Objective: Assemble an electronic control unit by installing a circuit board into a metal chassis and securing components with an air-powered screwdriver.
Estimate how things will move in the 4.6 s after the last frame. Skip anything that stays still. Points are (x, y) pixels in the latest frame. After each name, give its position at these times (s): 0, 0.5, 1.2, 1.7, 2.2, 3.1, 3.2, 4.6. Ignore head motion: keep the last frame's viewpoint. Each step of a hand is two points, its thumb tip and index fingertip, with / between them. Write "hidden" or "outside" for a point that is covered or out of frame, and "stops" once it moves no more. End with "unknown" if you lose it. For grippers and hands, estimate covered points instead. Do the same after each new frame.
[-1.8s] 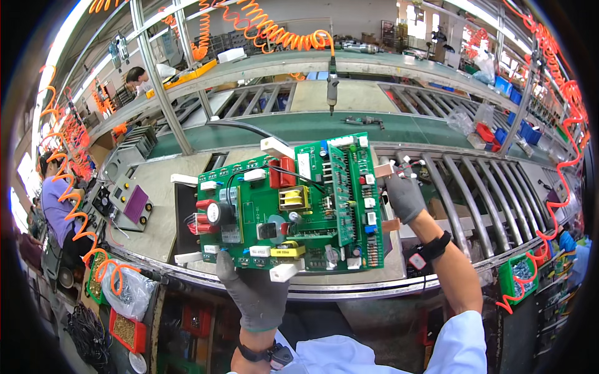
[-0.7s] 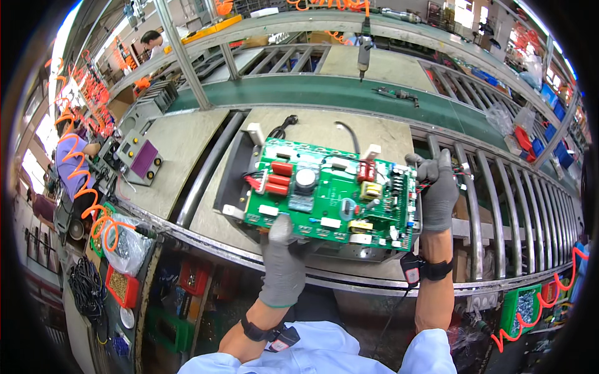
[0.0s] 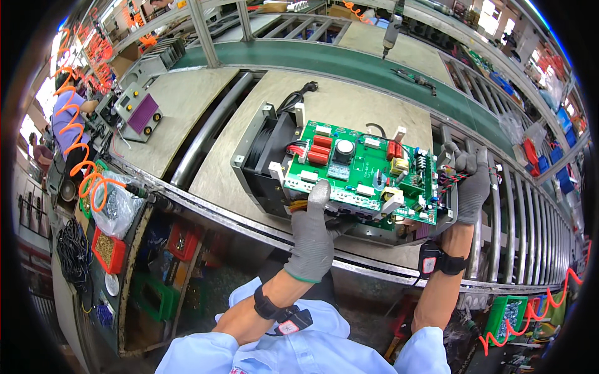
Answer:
green circuit board assembly: (360, 175) (361, 171) (367, 167) (371, 173) (369, 175) (306, 155) stops
grey metal chassis with fan and purple panel: (342, 187) (347, 186) (348, 184) (351, 186) (349, 187) (294, 169) stops
left hand: (323, 183)/(326, 179) (327, 184)/(329, 180) (344, 181)/(336, 185) (299, 235)/(290, 221) (296, 221)/(293, 222) (255, 190)/(254, 190) (255, 190)/(253, 189) (190, 214)/(198, 215)
right hand: (485, 147)/(475, 171) (492, 147)/(478, 173) (481, 143)/(474, 167) (468, 223)/(478, 199) (419, 225)/(446, 220) (452, 333)/(453, 332) (463, 341)/(463, 341) (456, 209)/(462, 197)

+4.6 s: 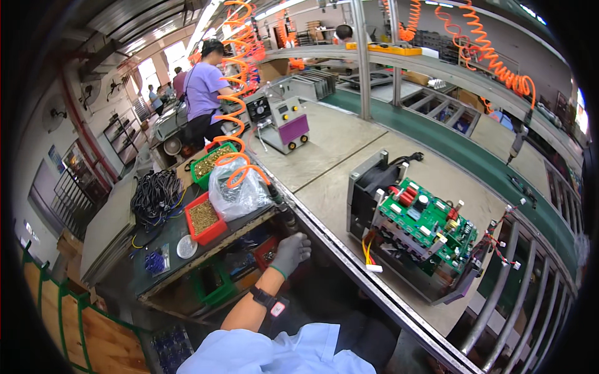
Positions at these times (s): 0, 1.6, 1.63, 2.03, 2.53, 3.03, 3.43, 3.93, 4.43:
grey metal chassis with fan and purple panel: (412, 234) (412, 234) (412, 234) (412, 234) (412, 234) (412, 234) (412, 234) (421, 237) (425, 234)
pneumatic wrench with orange coiled hose: (284, 211) (323, 296) (331, 298) (364, 308) (367, 307) (368, 310) (370, 309) (379, 305) (383, 308)
left hand: (300, 231)/(306, 235) (293, 300)/(310, 294) (300, 305)/(317, 297) (345, 322)/(364, 305) (361, 322)/(365, 320) (358, 327)/(365, 325) (365, 327)/(371, 326) (386, 319)/(388, 321) (395, 317)/(396, 319)
right hand: (513, 315)/(522, 305) (461, 358)/(469, 346) (453, 345)/(460, 331) (433, 320)/(438, 312) (450, 327)/(446, 326) (423, 312)/(419, 309) (433, 310)/(441, 311) (453, 287)/(484, 293) (457, 288)/(484, 292)

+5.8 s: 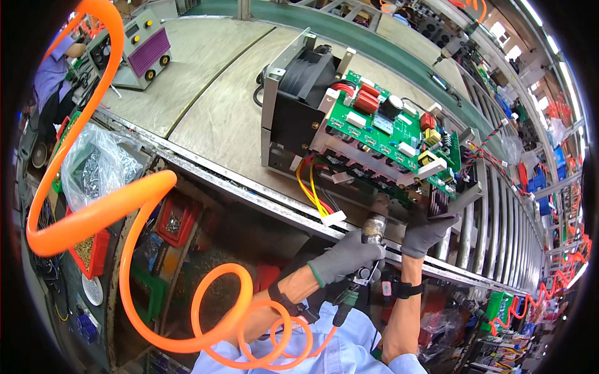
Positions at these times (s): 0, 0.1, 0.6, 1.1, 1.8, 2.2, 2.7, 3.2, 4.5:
pneumatic wrench with orange coiled hose: (369, 248) (369, 247) (366, 252) (374, 255) (365, 252) (345, 268) (341, 266) (347, 266) (373, 255)
left hand: (383, 251)/(379, 253) (382, 251)/(378, 253) (382, 252)/(379, 254) (389, 255)/(386, 257) (382, 251)/(378, 250) (358, 278)/(355, 273) (352, 277)/(350, 275) (357, 277)/(355, 274) (388, 244)/(386, 250)
right hand: (421, 200)/(448, 203) (421, 200)/(447, 202) (416, 202)/(447, 206) (421, 199)/(443, 202) (431, 229)/(439, 219) (404, 240)/(406, 236) (396, 241)/(400, 232) (405, 235)/(399, 232) (411, 223)/(431, 215)

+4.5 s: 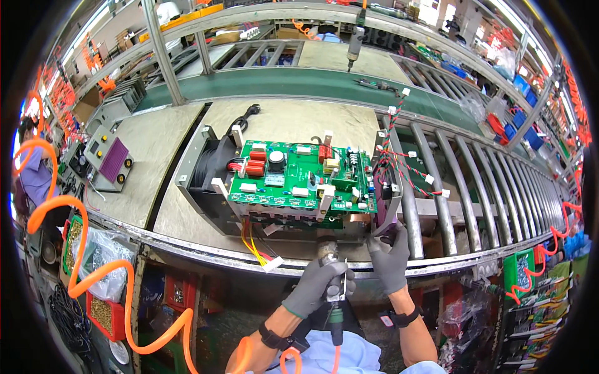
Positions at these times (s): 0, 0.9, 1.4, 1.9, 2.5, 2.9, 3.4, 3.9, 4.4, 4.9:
green circuit board assembly: (301, 178) (301, 178) (301, 178) (301, 178) (301, 178) (301, 178) (301, 178) (302, 178) (397, 183) (465, 185)
grey metal chassis with fan and purple panel: (290, 194) (288, 194) (288, 194) (288, 194) (288, 196) (288, 196) (291, 195) (293, 191) (379, 199) (477, 208)
pneumatic wrench with orange coiled hose: (333, 280) (351, 266) (349, 267) (338, 267) (342, 267) (338, 263) (340, 264) (247, 337) (157, 277) (140, 246)
beige pallet board: (279, 170) (279, 170) (279, 170) (279, 170) (279, 170) (279, 170) (279, 170) (274, 173) (321, 174) (419, 176)
left hand: (343, 267)/(346, 272) (352, 245)/(358, 249) (350, 246)/(357, 250) (342, 241)/(349, 245) (348, 240)/(352, 245) (347, 235)/(350, 239) (345, 235)/(351, 239) (262, 323)/(273, 328) (153, 266)/(156, 270) (141, 241)/(145, 242)
right hand: (370, 238)/(389, 223) (358, 240)/(363, 233) (357, 238)/(364, 229) (359, 238)/(366, 224) (359, 239)/(367, 224) (359, 238)/(367, 219) (359, 236)/(366, 217) (365, 235)/(374, 213) (436, 230)/(447, 214) (477, 270)/(487, 263)

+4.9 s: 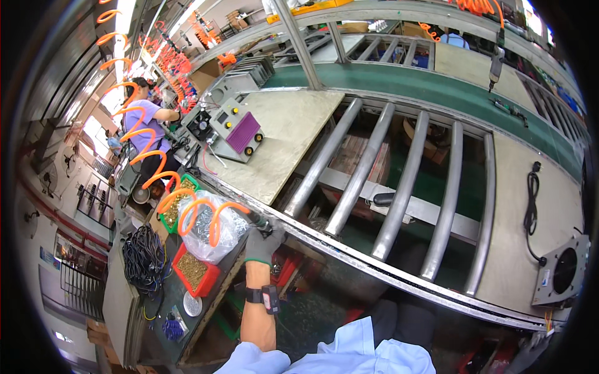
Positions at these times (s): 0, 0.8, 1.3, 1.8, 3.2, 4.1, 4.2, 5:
grey metal chassis with fan and purple panel: (226, 131) (236, 120) (251, 134) (304, 156) (477, 224) (475, 234) (474, 234) (496, 252)
beige pallet board: (533, 224) (574, 247) stops
beige pallet board: (271, 138) (271, 128) (290, 139) (343, 172) (449, 192) stops
black power cord with plug: hidden hidden hidden hidden (312, 120) (422, 162) stops
left hand: (262, 218)/(266, 220) (278, 175)/(265, 167) (311, 194)/(294, 189) (434, 251)/(410, 228) (338, 127)/(334, 120) (403, 251)/(395, 243) (413, 253)/(405, 246) (398, 239)/(389, 231)
right hand: (538, 336)/(546, 332) (497, 298)/(510, 290) (497, 305)/(505, 296) (502, 286)/(509, 274) (496, 283)/(502, 267) (500, 272)/(507, 258) (500, 271)/(508, 257) (505, 268)/(515, 253)

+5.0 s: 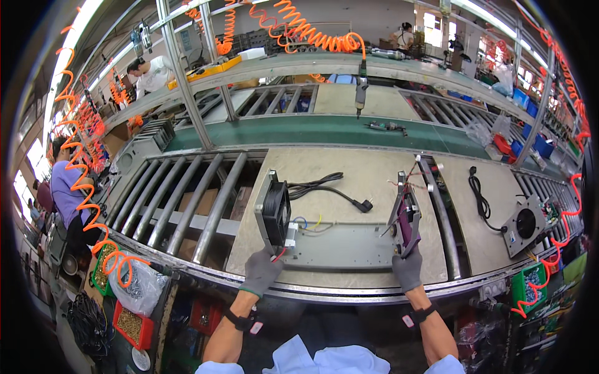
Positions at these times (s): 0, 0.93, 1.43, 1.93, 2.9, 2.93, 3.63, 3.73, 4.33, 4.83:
grey metal chassis with fan and purple panel: (339, 238) (326, 243) (304, 254) (279, 259) (311, 247) (312, 247) (318, 236) (321, 237) (324, 238) (331, 237)
left hand: (281, 260)/(272, 256) (286, 238)/(276, 242) (262, 234)/(261, 235) (231, 290)/(216, 276) (140, 322)/(138, 319) (138, 322)/(137, 319) (293, 293)/(294, 289) (324, 283)/(325, 280) (329, 276)/(333, 270) (319, 273)/(319, 269)
right hand: (398, 254)/(404, 239) (405, 263)/(408, 230) (324, 336)/(304, 327) (330, 306)/(303, 285) (311, 242)/(297, 225) (311, 242)/(297, 225) (316, 244)/(308, 224) (336, 245)/(333, 221) (348, 250)/(352, 226) (473, 291)/(482, 275)

